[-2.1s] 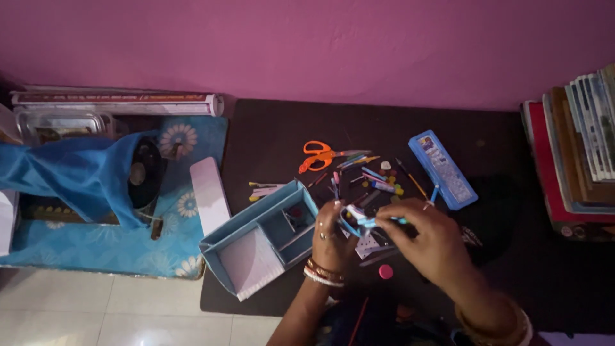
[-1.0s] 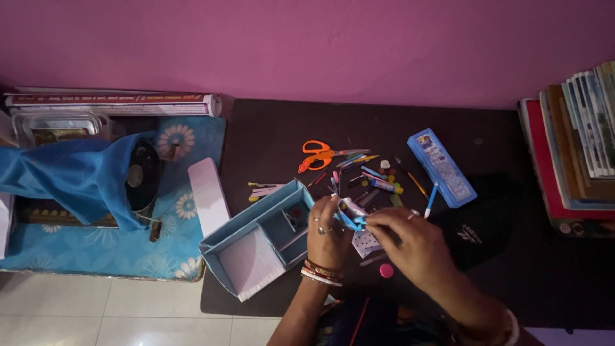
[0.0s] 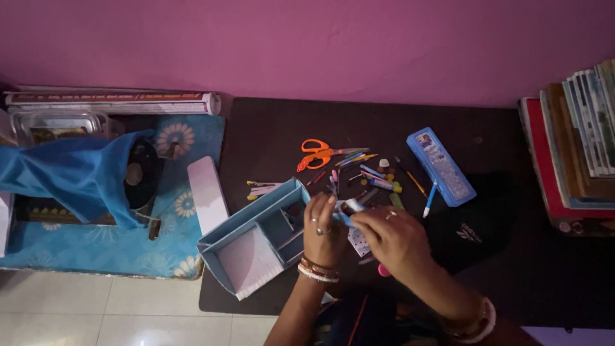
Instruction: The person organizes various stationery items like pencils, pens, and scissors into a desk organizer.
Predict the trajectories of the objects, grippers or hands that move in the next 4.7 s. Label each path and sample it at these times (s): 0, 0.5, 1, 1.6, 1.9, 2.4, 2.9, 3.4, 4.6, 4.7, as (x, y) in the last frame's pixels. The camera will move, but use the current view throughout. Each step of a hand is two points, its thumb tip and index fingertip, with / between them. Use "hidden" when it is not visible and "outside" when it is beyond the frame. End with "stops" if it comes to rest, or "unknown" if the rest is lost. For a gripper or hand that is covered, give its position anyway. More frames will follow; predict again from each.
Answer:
small blue marker box: (345, 212) (349, 222) (346, 219) (350, 221) (356, 220) (338, 230) (342, 243) (338, 243) (336, 217) (336, 217)
light blue marker: (371, 171) (371, 171) (371, 171) (371, 171) (371, 171) (371, 171) (371, 171) (373, 173) (349, 219) (345, 215)
left hand: (343, 216)/(333, 198) (368, 234)/(328, 200) (351, 230)/(335, 200) (356, 235)/(342, 201) (359, 241)/(354, 209) (352, 242)/(333, 206) (361, 258)/(337, 216) (356, 252)/(336, 224) (353, 227)/(332, 197) (353, 226)/(334, 196)
right hand: (356, 226)/(357, 218) (364, 218)/(358, 209) (357, 236)/(353, 223) (362, 228)/(360, 215) (371, 217)/(367, 207) (350, 230)/(345, 222) (349, 235)/(342, 227) (383, 179)/(381, 169) (365, 234)/(364, 221) (360, 233)/(359, 219)

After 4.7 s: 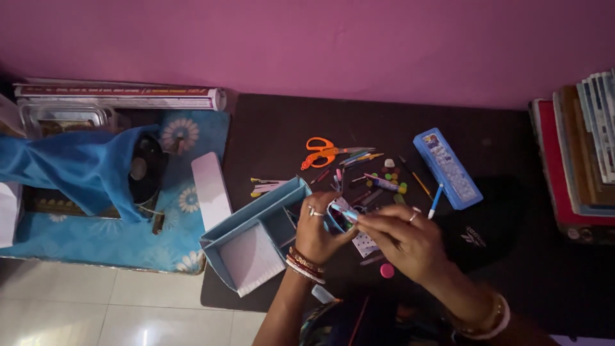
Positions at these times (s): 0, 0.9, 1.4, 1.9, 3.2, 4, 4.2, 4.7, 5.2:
small blue marker box: (339, 215) (346, 214) (341, 199) (335, 195) (296, 235) (331, 237) (344, 233) (337, 239) (333, 246)
light blue marker: (339, 185) hidden hidden hidden (336, 190) (350, 194) (366, 196) (387, 210) (386, 218)
left hand: (356, 225)/(337, 194) (365, 228)/(350, 193) (359, 212)/(343, 177) (355, 199)/(338, 171) (321, 237)/(286, 218) (354, 242)/(323, 218) (364, 241)/(335, 215) (358, 247)/(326, 221) (355, 251)/(323, 226)
right hand: (362, 232)/(362, 218) (349, 220)/(353, 209) (343, 196)/(343, 188) (332, 219)/(339, 174) (338, 203)/(340, 189) (360, 202)/(358, 195) (379, 203)/(378, 207) (384, 228)/(394, 192) (390, 218)/(385, 201)

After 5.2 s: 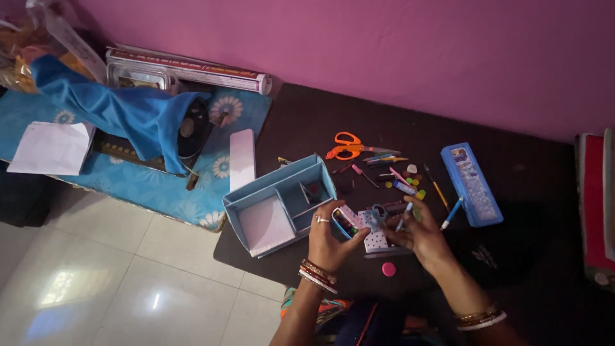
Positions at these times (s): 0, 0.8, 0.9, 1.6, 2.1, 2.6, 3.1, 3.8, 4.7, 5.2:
small blue marker box: (347, 222) (346, 223) (345, 223) (349, 223) (351, 223) (352, 221) (362, 217) (356, 216) (363, 220) (358, 218)
light blue marker: (405, 216) (404, 208) (403, 208) (412, 203) (418, 201) (387, 219) (374, 216) (364, 217) hidden hidden
left hand: (367, 231)/(341, 202) (367, 233)/(341, 203) (366, 233)/(341, 203) (368, 233)/(344, 204) (370, 234)/(346, 206) (370, 231)/(347, 202) (375, 230)/(359, 196) (372, 229)/(355, 194) (384, 235)/(366, 199) (379, 229)/(352, 195)
right hand: (407, 214)/(406, 199) (388, 227)/(409, 190) (393, 224)/(410, 189) (408, 223)/(416, 178) (425, 209)/(415, 179) (394, 230)/(389, 216) (382, 232)/(379, 215) (377, 234)/(373, 222) (382, 227)/(381, 214) unknown

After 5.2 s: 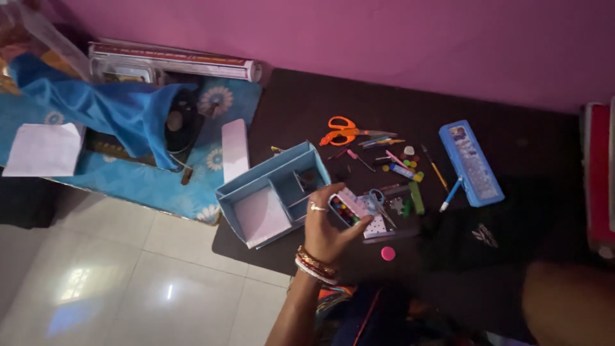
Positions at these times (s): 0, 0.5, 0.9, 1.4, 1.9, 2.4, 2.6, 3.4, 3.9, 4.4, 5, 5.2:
small blue marker box: (347, 209) (347, 209) (341, 205) (339, 204) (336, 204) (331, 208) (332, 209) (329, 210) (321, 218) (285, 237) (298, 218) (303, 231)
blue marker with white cap: (451, 194) (451, 194) (451, 194) (451, 194) (451, 194) (471, 182) (450, 191) (447, 197) stops
green stapler: (416, 197) (416, 197) (416, 197) (416, 197) (425, 190) (395, 200) stops
left hand: (369, 219)/(340, 186) (369, 220)/(341, 188) (362, 214)/(335, 185) (360, 212)/(332, 185) (356, 212)/(330, 186) (349, 215)/(325, 192) (350, 215)/(326, 192) (347, 216)/(322, 193) (340, 225)/(318, 205) (304, 245)/(281, 220) (316, 238)/(285, 193) (319, 252)/(290, 193)

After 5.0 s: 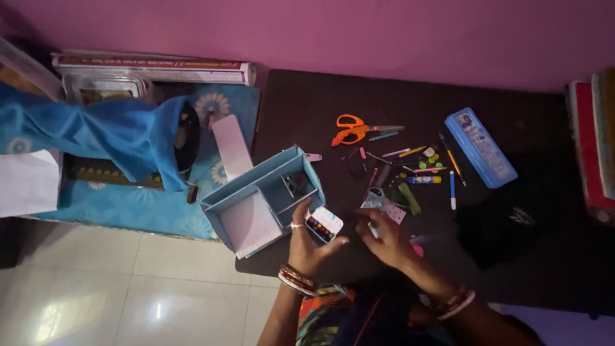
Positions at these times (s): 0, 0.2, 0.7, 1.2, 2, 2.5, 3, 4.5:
small blue marker box: (324, 225) (331, 237) (334, 228) (339, 224) (332, 207) (334, 201) (343, 205) (340, 196)
left hand: (346, 243)/(307, 200) (349, 256)/(313, 200) (336, 240)/(327, 208) (346, 234)/(335, 202) (343, 219)/(331, 184) (345, 220)/(330, 184) (353, 224)/(335, 184) (351, 207)/(334, 172)
right hand: (359, 228)/(358, 211) (351, 238)/(341, 220) (334, 250)/(333, 220) (349, 237)/(348, 214) (337, 207)/(337, 196) (342, 209)/(332, 193) (358, 195)/(346, 185) (348, 194)/(350, 182)

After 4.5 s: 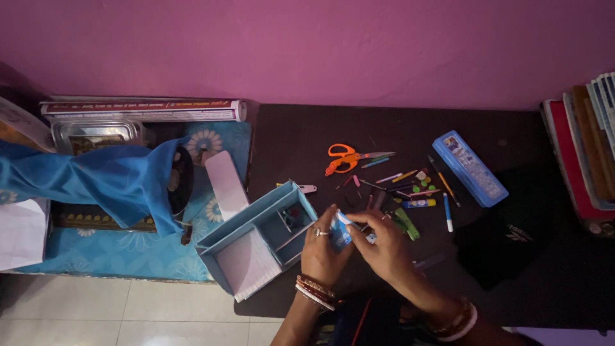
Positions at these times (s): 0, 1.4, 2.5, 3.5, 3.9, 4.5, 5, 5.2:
small blue marker box: (340, 230) (344, 215) (313, 203) (262, 237) (268, 234) stops
left hand: (352, 240)/(332, 206) (349, 228)/(332, 197) (263, 236)/(245, 222) (248, 241)/(222, 224) (271, 234)/(242, 207) (273, 231)/(240, 213) (304, 261)/(297, 244) (314, 260)/(314, 255)
right hand: (349, 228)/(350, 216) (358, 211)/(355, 203) (332, 210)/(331, 199) (274, 254)/(268, 246) (301, 250)/(291, 239) (293, 231)/(291, 218) (312, 257)/(312, 249) (326, 264)/(323, 249)

